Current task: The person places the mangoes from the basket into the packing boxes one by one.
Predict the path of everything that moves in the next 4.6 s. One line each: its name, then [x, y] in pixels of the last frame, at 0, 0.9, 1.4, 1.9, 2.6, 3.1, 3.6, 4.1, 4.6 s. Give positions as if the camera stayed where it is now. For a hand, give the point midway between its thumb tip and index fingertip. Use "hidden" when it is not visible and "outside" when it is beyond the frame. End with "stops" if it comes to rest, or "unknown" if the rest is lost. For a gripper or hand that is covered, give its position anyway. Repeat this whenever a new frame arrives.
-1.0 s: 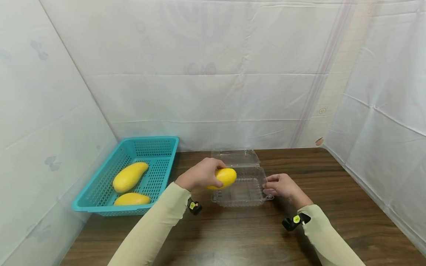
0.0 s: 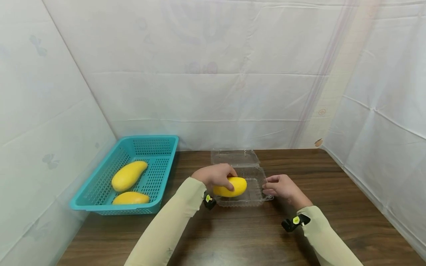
small yellow mango: [230, 187] [230, 191] [230, 189] [231, 189] [233, 192] [232, 194] stops
left hand: [230, 186] [230, 191] [230, 189] [230, 191] [233, 194] [232, 197] [232, 197] [231, 188] [219, 177]

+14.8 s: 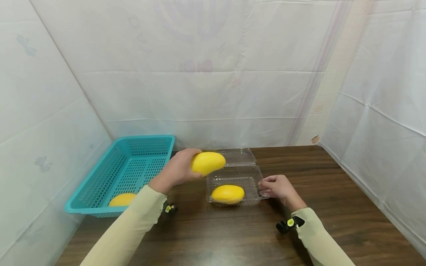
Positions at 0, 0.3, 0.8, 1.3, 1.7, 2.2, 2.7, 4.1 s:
large yellow mango: [207, 163] [215, 163] [225, 166] [231, 168] [232, 170] [233, 173] stops
left hand: [197, 164] [205, 165] [215, 167] [222, 168] [225, 169] [226, 172] [225, 173] [223, 174]

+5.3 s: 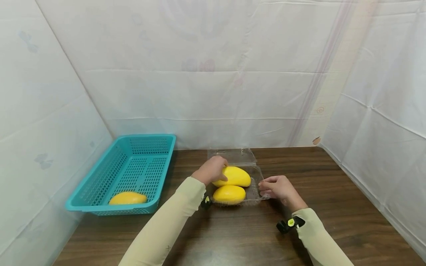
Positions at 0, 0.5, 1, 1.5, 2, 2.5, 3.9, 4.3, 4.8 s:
left hand: [223, 173] [218, 173] [207, 172] [193, 170] [179, 167] [169, 163] [132, 191] [128, 196] [125, 198]

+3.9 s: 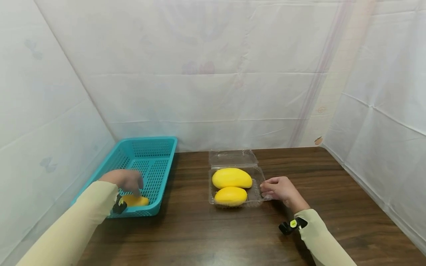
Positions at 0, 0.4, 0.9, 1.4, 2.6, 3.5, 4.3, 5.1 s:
orange-yellow mango: [131, 201] [131, 201] [132, 200] [134, 200] [138, 198] [135, 189] [140, 183] [148, 178]
left hand: [134, 193] [130, 198] [127, 200] [127, 201] [132, 199] [133, 189] [139, 184] [149, 176]

